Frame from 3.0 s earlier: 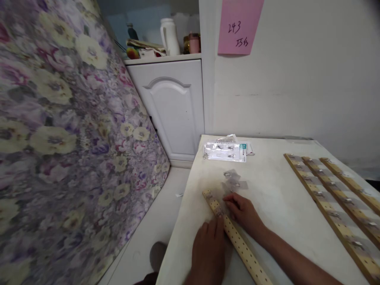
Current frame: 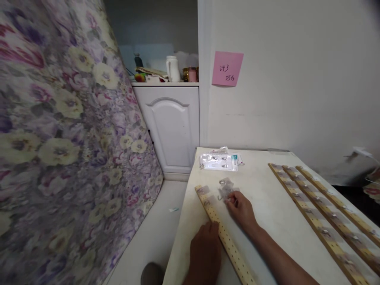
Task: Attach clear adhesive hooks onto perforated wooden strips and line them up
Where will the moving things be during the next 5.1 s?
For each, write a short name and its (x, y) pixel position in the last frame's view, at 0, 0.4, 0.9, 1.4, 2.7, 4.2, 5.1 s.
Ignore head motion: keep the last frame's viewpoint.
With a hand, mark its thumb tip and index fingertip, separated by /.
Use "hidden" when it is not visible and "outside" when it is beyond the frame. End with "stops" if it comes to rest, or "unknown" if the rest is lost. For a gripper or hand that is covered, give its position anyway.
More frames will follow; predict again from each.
clear adhesive hook: (224, 194) (224, 193) (233, 197) (221, 219) (218, 213) stops
left hand: (215, 237)/(220, 230) (215, 236)/(220, 228) (214, 226)/(218, 220) (215, 218)/(215, 234) (217, 240)/(218, 223) stops
right hand: (229, 201)/(229, 199) (229, 200)/(229, 201) (233, 204)/(235, 206) (224, 218)/(226, 221) (223, 213)/(222, 209) stops

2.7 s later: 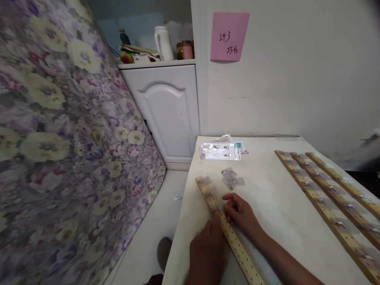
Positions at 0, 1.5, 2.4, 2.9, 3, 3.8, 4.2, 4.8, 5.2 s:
clear adhesive hook: (239, 181) (239, 181) (239, 181) (239, 181) (239, 181) (239, 181) (239, 181) (241, 181) (250, 182)
left hand: (219, 233)/(220, 215) (218, 234)/(219, 214) (219, 232)/(219, 215) (218, 232)/(219, 215) (218, 232)/(220, 215) (218, 235)/(219, 215) (234, 234)/(238, 240) unknown
right hand: (225, 206)/(224, 201) (225, 205)/(225, 200) (226, 206)/(225, 200) (226, 206)/(225, 201) (226, 205)/(225, 201) (231, 204)/(231, 205) (248, 189)/(246, 185) (246, 185)/(246, 180) (256, 186)/(258, 180)

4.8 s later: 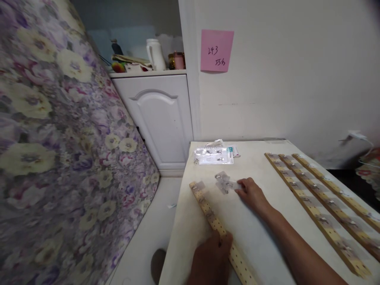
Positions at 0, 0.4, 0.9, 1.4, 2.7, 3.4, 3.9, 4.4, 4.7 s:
perforated wooden strip: (223, 233) (225, 236) (226, 239) (238, 252) stops
clear adhesive hook: (235, 185) (243, 186) (224, 219) (223, 222) stops
clear adhesive hook: (223, 186) (223, 186) (223, 186) (223, 186) (223, 186) (223, 186) (224, 188) (235, 199) (244, 228)
right hand: (239, 189)/(239, 184) (248, 190)/(250, 183) (230, 223)/(226, 212) (232, 226)/(227, 216) (233, 226)/(228, 217) (235, 213)/(232, 207) (229, 193)/(230, 195) (243, 204)/(244, 206) (250, 230)/(252, 233)

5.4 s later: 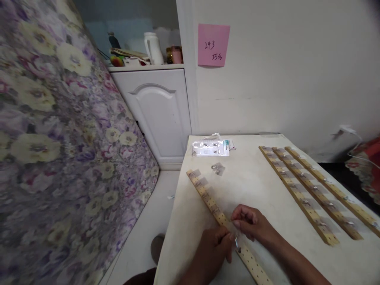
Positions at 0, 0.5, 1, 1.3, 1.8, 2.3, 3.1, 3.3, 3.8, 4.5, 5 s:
clear adhesive hook: (235, 234) (231, 227) stops
left hand: (232, 234)/(231, 254) (216, 225)/(217, 236) (222, 250)/(230, 238) (224, 251)/(231, 236) (225, 250)/(230, 235) (224, 250)/(230, 235) (224, 249)/(229, 235) (224, 249)/(229, 235) (223, 249)/(229, 236) (223, 248)/(228, 236) (222, 252)/(229, 240)
right hand: (233, 222)/(236, 222) (234, 221)/(236, 221) (236, 219)/(238, 219) (235, 220)/(238, 219) (236, 220)/(239, 219) (236, 221)/(239, 219) (237, 221)/(239, 220) (237, 221)/(239, 219) (237, 220)/(239, 219) (236, 220)/(237, 218) (240, 195)/(239, 196)

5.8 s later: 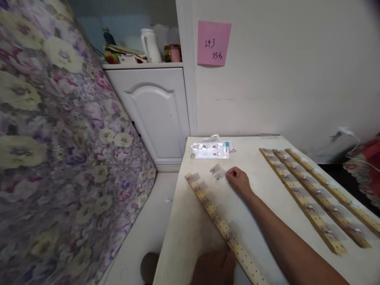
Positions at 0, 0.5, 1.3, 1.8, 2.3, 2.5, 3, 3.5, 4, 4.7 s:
clear adhesive hook: (220, 173) (242, 197) (270, 232) (259, 262) (258, 263) (258, 263) (257, 262) (256, 262) (255, 262) (253, 259)
left hand: (225, 263)/(231, 261) (225, 258)/(232, 259) (232, 275)/(237, 262) outside/(250, 282) outside/(251, 270) outside/(251, 270) outside/(251, 269) outside/(251, 271) outside/(253, 273) outside
right hand: (229, 175)/(229, 176) (249, 195)/(246, 189) (277, 231)/(277, 234) (263, 254)/(261, 250) (261, 253)/(259, 251) (261, 252)/(259, 251) (260, 251)/(258, 249) (260, 250)/(258, 249) (256, 257)/(254, 244) (256, 225)/(254, 225)

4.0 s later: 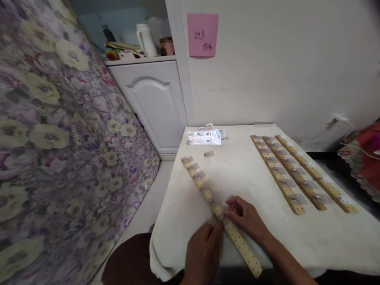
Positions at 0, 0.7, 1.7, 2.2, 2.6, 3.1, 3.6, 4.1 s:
clear adhesive hook: (209, 154) (209, 154) (222, 165) (242, 230) (240, 232) (241, 235) stops
left hand: (217, 238)/(223, 222) (213, 240)/(220, 234) (211, 234)/(217, 237) (220, 252)/(228, 242) (224, 263)/(234, 249) (226, 263)/(239, 247) (229, 263)/(240, 248) (230, 260)/(239, 247)
right hand: (226, 212)/(228, 206) (230, 193)/(231, 193) (226, 165)/(228, 162) (250, 226)/(244, 220) (247, 229)/(241, 223) stops

